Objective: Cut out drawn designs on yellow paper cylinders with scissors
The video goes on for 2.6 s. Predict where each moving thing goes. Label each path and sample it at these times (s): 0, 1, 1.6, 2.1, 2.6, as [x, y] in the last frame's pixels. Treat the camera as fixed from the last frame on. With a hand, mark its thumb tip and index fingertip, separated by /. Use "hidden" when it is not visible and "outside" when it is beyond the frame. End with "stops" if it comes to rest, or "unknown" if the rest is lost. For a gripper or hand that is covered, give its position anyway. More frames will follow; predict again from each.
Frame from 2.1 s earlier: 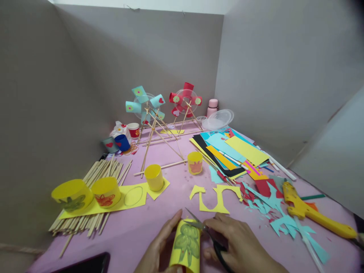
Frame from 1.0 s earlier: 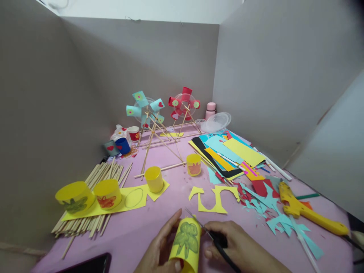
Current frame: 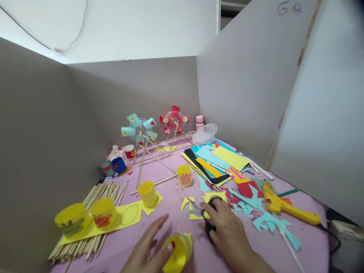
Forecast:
black-handled scissors: [205, 215] [205, 210] [206, 211] [210, 208] [213, 221]
yellow paper cylinder with green butterfly: [177, 252] [184, 245] [184, 245] [184, 245] [183, 237]
left hand: [169, 232]/[168, 213] [191, 202]/[191, 206] [197, 211]/[197, 219] [185, 198]/[185, 202] [174, 222]/[176, 227]
right hand: [208, 222]/[199, 206] [222, 219]/[203, 202] [223, 221]/[204, 202] [217, 216]/[207, 202] [198, 222]/[201, 215]

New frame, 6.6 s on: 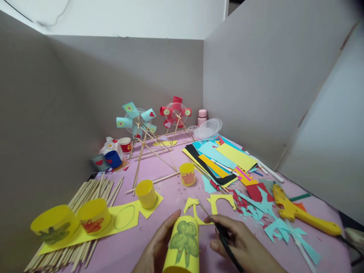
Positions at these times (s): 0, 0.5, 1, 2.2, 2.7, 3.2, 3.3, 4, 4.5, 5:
black-handled scissors: [217, 227] [212, 216] [214, 219] [209, 235] [211, 236] [217, 228] [216, 227] [208, 230] stops
yellow paper cylinder with green butterfly: hidden hidden [183, 242] hidden hidden [181, 241] [176, 240] [180, 234] stops
right hand: [208, 246]/[202, 225] [218, 230]/[206, 211] [217, 232]/[205, 217] [213, 256]/[205, 243] [210, 258]/[212, 256] [209, 248]/[202, 226] [206, 249]/[202, 228] [198, 250]/[199, 231] [200, 247]/[201, 236] [199, 245]/[203, 241]

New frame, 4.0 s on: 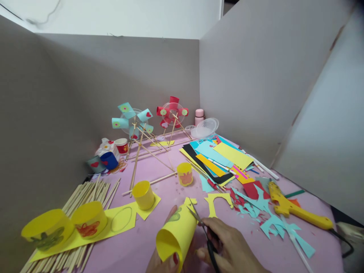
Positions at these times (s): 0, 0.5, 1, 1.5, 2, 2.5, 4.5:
black-handled scissors: [205, 230] [206, 228] [207, 230] [206, 233] [210, 230] [221, 220] [220, 219]
yellow paper cylinder with green butterfly: [177, 234] [177, 234] [177, 235] [175, 236] [170, 225] [188, 231] hidden
left hand: [176, 247]/[183, 208] [176, 247]/[183, 209] [175, 247]/[181, 208] [176, 246]/[180, 209] [162, 221]/[163, 205] [188, 225]/[189, 216] unknown
right hand: [195, 250]/[197, 230] [198, 247]/[199, 236] [196, 245]/[201, 241] [200, 257]/[188, 235] [209, 230]/[195, 234] [209, 229]/[207, 211] [207, 226]/[208, 211]

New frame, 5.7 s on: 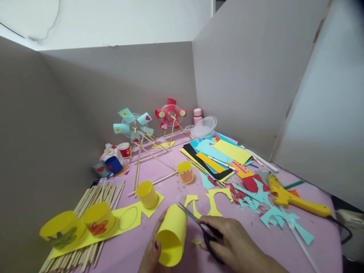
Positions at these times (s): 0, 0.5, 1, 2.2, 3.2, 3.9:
black-handled scissors: [202, 226] [203, 227] [204, 224] [205, 228] [204, 229] [216, 214]
yellow paper cylinder with green butterfly: [172, 234] [172, 234] hidden [176, 240] [178, 242] [202, 237]
left hand: [158, 234]/[163, 209] [174, 240]/[162, 206] unknown
right hand: [202, 245]/[201, 240] [203, 246]/[199, 237] [206, 243]/[202, 234] [211, 243]/[205, 242] [212, 244]/[202, 237] [204, 227]/[207, 212]

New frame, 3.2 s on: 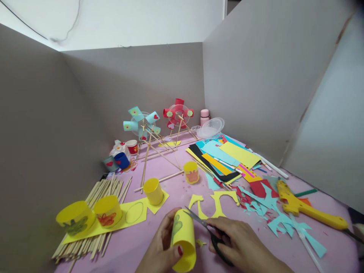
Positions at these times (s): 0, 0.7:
black-handled scissors: [209, 229] [222, 215]
yellow paper cylinder with green butterfly: [183, 239] [207, 237]
left hand: [180, 245]/[181, 212] [171, 223]/[179, 208]
right hand: [217, 245]/[206, 237] [210, 227]/[212, 213]

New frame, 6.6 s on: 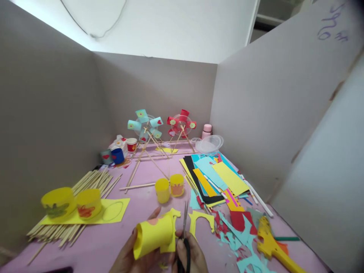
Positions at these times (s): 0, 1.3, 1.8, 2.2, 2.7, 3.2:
black-handled scissors: [183, 241] [164, 248] [165, 248] stops
yellow paper cylinder with pink butterfly and square base: [156, 235] [130, 242] [137, 242] [133, 237] [132, 241] [132, 242]
left hand: [137, 222]/[159, 208] [111, 249]/[135, 212] [132, 233]/[139, 215] [114, 246]/[136, 215] [118, 251]/[136, 215] [117, 248]/[136, 214]
right hand: [179, 237]/[174, 238] [160, 272]/[160, 246] [163, 267]/[159, 248] unknown

